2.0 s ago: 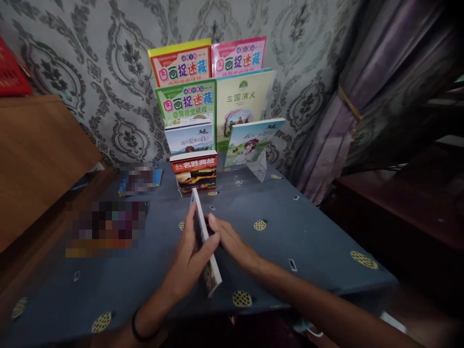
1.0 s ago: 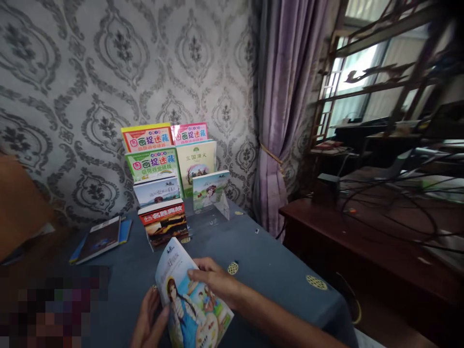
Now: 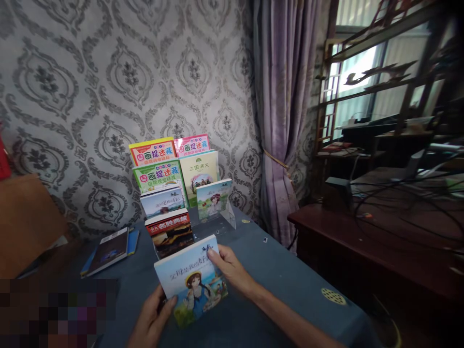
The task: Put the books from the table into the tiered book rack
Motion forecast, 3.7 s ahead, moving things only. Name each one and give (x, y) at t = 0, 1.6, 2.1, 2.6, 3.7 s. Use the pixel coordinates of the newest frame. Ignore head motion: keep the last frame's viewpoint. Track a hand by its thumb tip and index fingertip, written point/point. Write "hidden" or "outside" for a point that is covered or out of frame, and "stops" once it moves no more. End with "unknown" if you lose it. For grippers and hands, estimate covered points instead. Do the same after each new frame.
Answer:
light blue book with girl in yellow hat: (193, 283) hidden (209, 269) (195, 274) (190, 277)

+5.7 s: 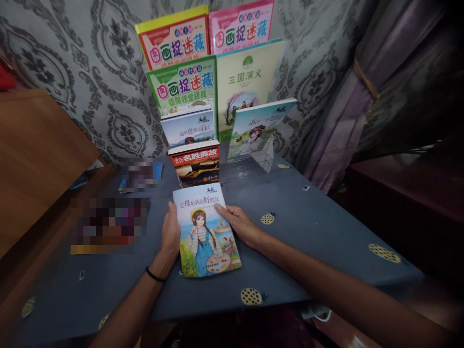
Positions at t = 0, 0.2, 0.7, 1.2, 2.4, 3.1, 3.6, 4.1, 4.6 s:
right hand: (215, 206)/(211, 221) (216, 206)/(211, 220) (215, 206)/(212, 220) (214, 209)/(209, 219) (219, 203)/(211, 211) (210, 217)/(205, 198) (211, 216)/(207, 197) (213, 208)/(204, 201) (214, 213)/(207, 204)

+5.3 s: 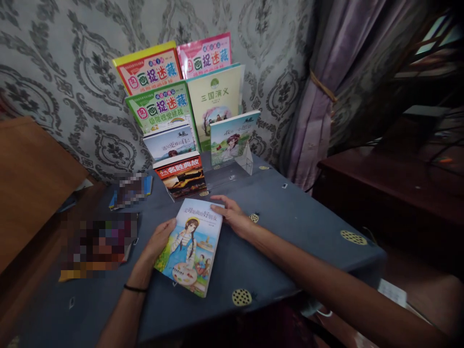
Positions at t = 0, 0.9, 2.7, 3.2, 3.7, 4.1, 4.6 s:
light blue book with girl in yellow hat: (191, 246) (196, 257) (230, 126) (227, 127) (227, 138) stops
left hand: (182, 220)/(184, 224) (188, 229)/(188, 231) (213, 115)/(213, 111) unknown
right hand: (208, 206)/(208, 199) (205, 261)/(201, 232) (245, 108)/(249, 103) (242, 110)/(246, 105) (243, 127)/(243, 123) (246, 128)/(242, 128) (247, 130)/(241, 130)

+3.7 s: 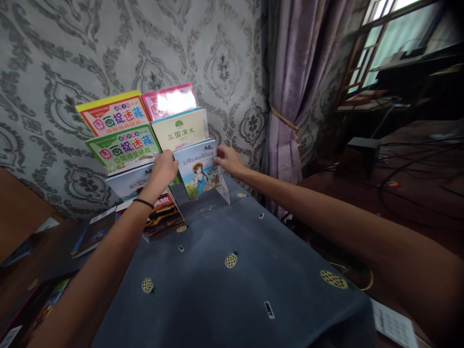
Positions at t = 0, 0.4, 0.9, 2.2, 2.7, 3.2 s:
left hand: (176, 161)/(174, 162) (178, 164)/(176, 162) (178, 171)/(181, 166) (178, 171)/(181, 173) stops

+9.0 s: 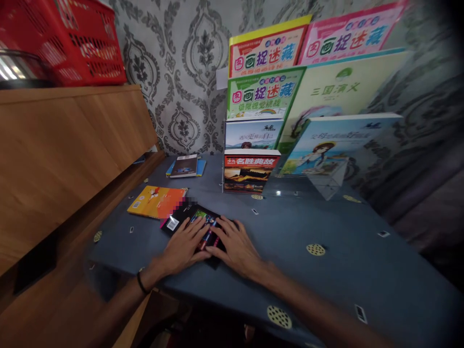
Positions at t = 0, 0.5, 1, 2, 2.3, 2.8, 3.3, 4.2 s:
black and purple book with magenta trim: (197, 228) (199, 230) (210, 216) (237, 235) (237, 244) (236, 247) (235, 249) (232, 245)
left hand: (209, 257)/(211, 227) (180, 240)/(197, 237) (194, 206)/(191, 207) (214, 218)/(213, 220) (211, 220)/(210, 208) (207, 225)/(213, 215) (207, 226)/(213, 214) (227, 254)/(221, 228)
right hand: (206, 248)/(207, 228) (209, 261)/(209, 230) (232, 227)/(221, 224) unknown

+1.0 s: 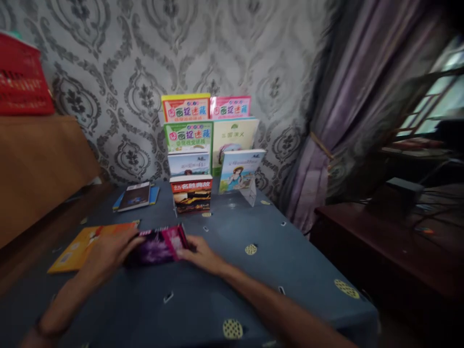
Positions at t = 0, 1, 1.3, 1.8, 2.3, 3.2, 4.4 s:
black and purple book with magenta trim: (158, 246) (187, 258) (189, 267) (190, 271) (190, 274) (185, 270) (184, 272)
left hand: (142, 239)/(140, 241) (164, 246)/(166, 249) (164, 250)/(163, 236) (162, 256)/(167, 243) (162, 257)/(168, 242) (183, 283)/(176, 255) (173, 242)/(174, 243)

